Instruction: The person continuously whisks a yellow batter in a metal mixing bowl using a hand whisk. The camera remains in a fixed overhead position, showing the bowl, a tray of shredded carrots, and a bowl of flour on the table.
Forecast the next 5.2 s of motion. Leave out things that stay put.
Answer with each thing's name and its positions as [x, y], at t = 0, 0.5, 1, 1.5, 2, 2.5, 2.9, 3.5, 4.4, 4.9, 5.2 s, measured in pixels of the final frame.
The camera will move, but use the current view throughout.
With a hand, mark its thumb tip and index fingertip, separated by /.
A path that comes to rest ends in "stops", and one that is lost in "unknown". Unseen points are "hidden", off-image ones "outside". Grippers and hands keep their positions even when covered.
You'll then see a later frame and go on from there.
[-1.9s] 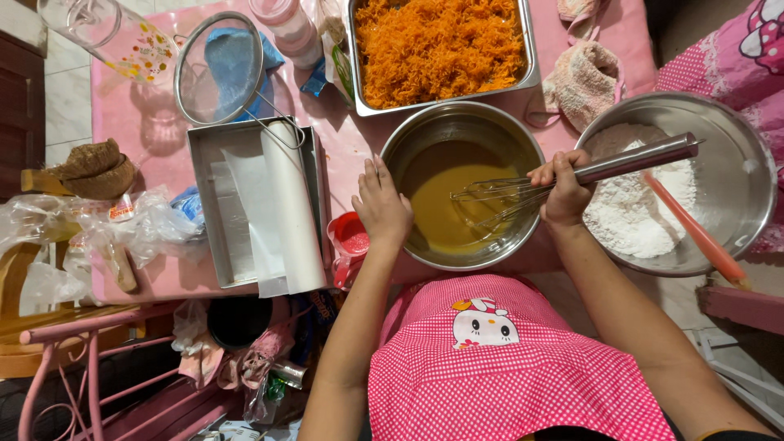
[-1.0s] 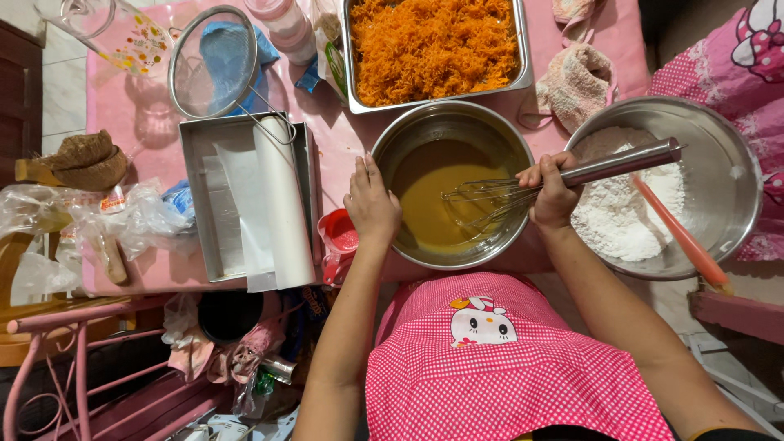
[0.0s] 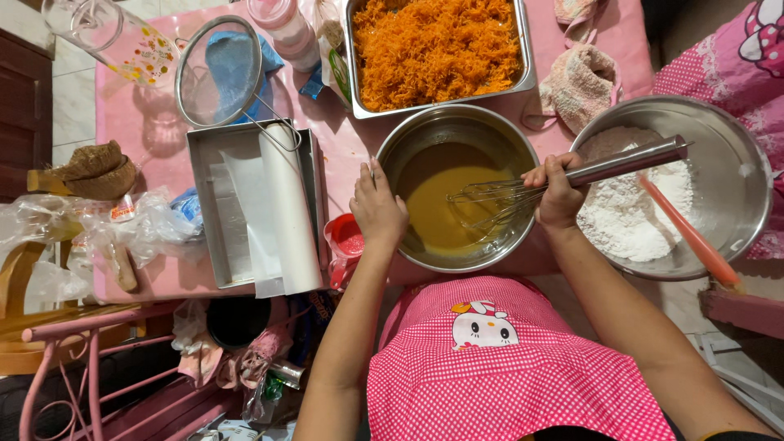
metal balloon whisk: [565, 176] [564, 178] [565, 178] [516, 148] [535, 145] [489, 142] [516, 161] [498, 160] [487, 164] [527, 150] [485, 176]
left hand: [396, 200]/[372, 159] [397, 201]/[373, 160] [397, 202]/[373, 161] [395, 199]/[371, 161] [397, 200]/[372, 163] [391, 197]/[371, 161] [382, 201]/[373, 160] stops
right hand: [552, 154]/[553, 169] [553, 154]/[554, 167] [553, 154]/[554, 166] [514, 126]/[510, 137] [515, 124]/[518, 139] [475, 121]/[465, 145] [493, 145]/[494, 167] [480, 138]/[478, 159] [463, 146]/[463, 168] [513, 125]/[513, 140] [461, 157]/[461, 177]

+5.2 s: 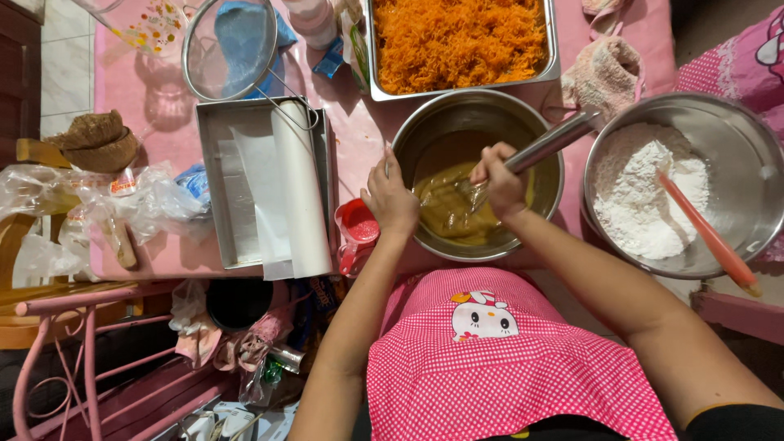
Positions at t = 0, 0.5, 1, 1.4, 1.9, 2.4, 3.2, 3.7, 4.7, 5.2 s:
metal balloon whisk: [510, 168] [578, 120] [498, 136] [560, 125] [505, 135] [570, 126] [548, 153] [536, 121] [606, 122] [514, 160]
right hand: [485, 146]/[484, 167] [563, 93]/[559, 108] [470, 123]/[476, 140] [541, 103]/[540, 123] [486, 115]/[484, 135] [553, 103]/[553, 123] [520, 139]/[523, 158] [517, 99]/[514, 116] [616, 85]/[615, 97] [499, 139]/[498, 159]

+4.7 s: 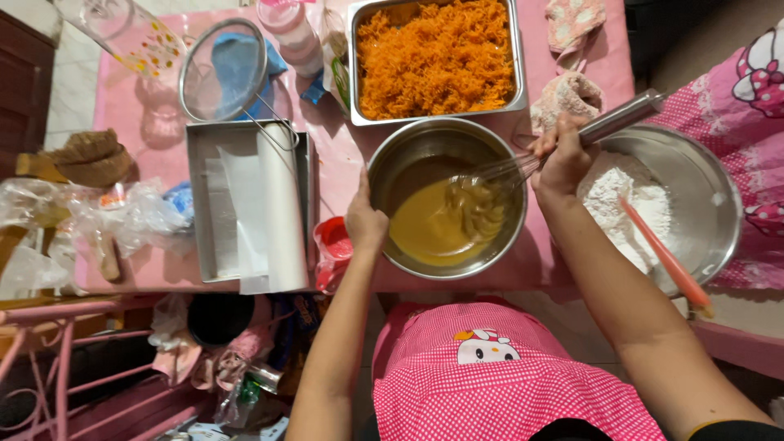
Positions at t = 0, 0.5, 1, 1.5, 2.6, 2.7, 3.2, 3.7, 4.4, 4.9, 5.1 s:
metal balloon whisk: [556, 148] [474, 182] [539, 156] [516, 180] [547, 151] [543, 142] [489, 171] [511, 155] [574, 145] [485, 165] [497, 177]
right hand: [562, 115]/[562, 126] [460, 162]/[459, 181] [545, 128]/[538, 147] [509, 156]/[506, 164] [537, 125]/[536, 137] [542, 116]/[539, 124] [467, 158]/[471, 172] [510, 130]/[508, 140] [578, 118]/[580, 128] [469, 144]/[470, 158] [475, 161]/[479, 170]

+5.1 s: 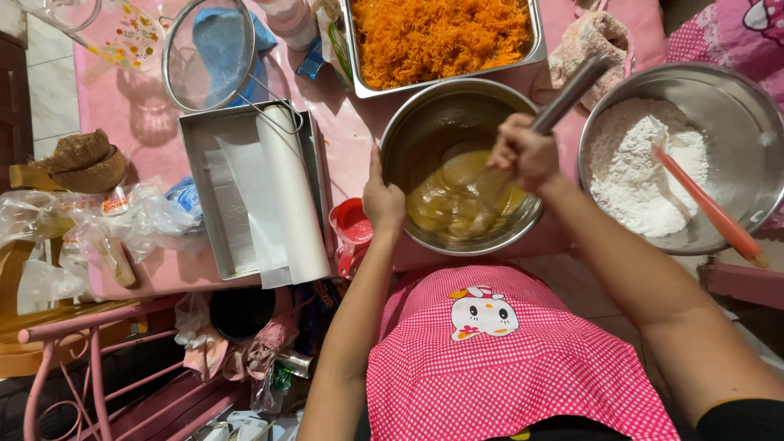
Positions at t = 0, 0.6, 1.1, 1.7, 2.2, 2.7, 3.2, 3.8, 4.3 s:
metal balloon whisk: [529, 140] [518, 132] [567, 83] [523, 130] [527, 136] [636, 119] [585, 111] [542, 145] [540, 101]
right hand: [503, 124]/[507, 133] [508, 106]/[508, 118] [548, 57]/[549, 82] [502, 109]/[512, 127] [520, 106]/[518, 126] [652, 71]/[653, 97] [579, 81]/[577, 96] [515, 132]/[521, 146] [542, 70]/[536, 83]

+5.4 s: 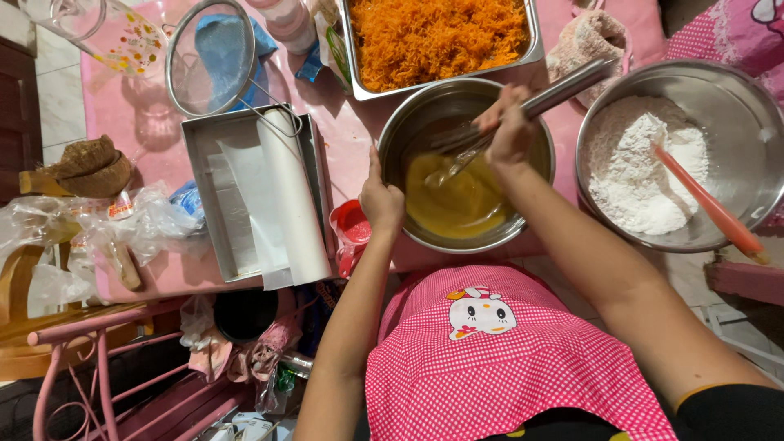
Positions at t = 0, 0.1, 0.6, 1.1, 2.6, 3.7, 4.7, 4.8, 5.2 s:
metal balloon whisk: [517, 115] [507, 126] [611, 106] [616, 95] [500, 128] [610, 99] [577, 105] [572, 97] [502, 119]
right hand: [510, 84]/[504, 107] [491, 103]/[491, 122] [598, 81]/[597, 107] [616, 53]/[615, 77] [478, 107]/[478, 123] [611, 62]/[612, 83] [553, 88]/[559, 107] [556, 70]/[560, 88] [486, 94]/[484, 117]

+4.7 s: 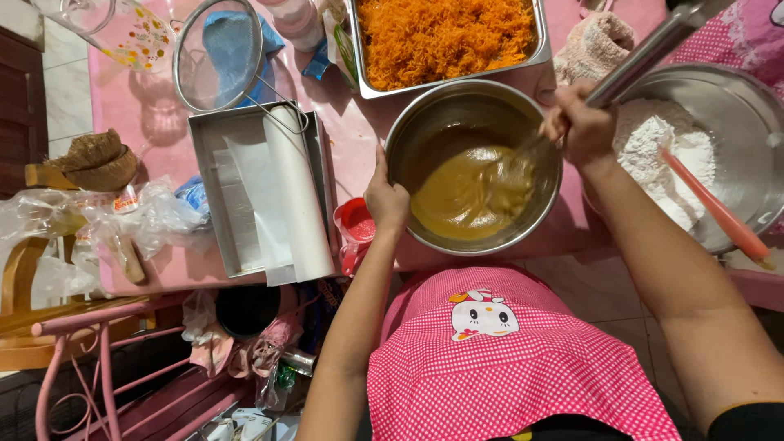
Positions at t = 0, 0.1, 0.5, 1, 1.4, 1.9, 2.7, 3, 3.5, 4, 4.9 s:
metal balloon whisk: [586, 108] [581, 99] [510, 120] [577, 115] [539, 109] [592, 121] [613, 112] [543, 107] [549, 145] [545, 99] [530, 126]
right hand: [562, 90]/[568, 109] [566, 72]/[569, 90] [495, 95]/[492, 118] [551, 98]/[555, 118] [530, 81]/[521, 102] [576, 106]/[577, 120] [610, 82]/[602, 101] [547, 74]/[539, 88] [526, 133]/[532, 146] [557, 68]/[538, 95] [528, 96]/[517, 119]

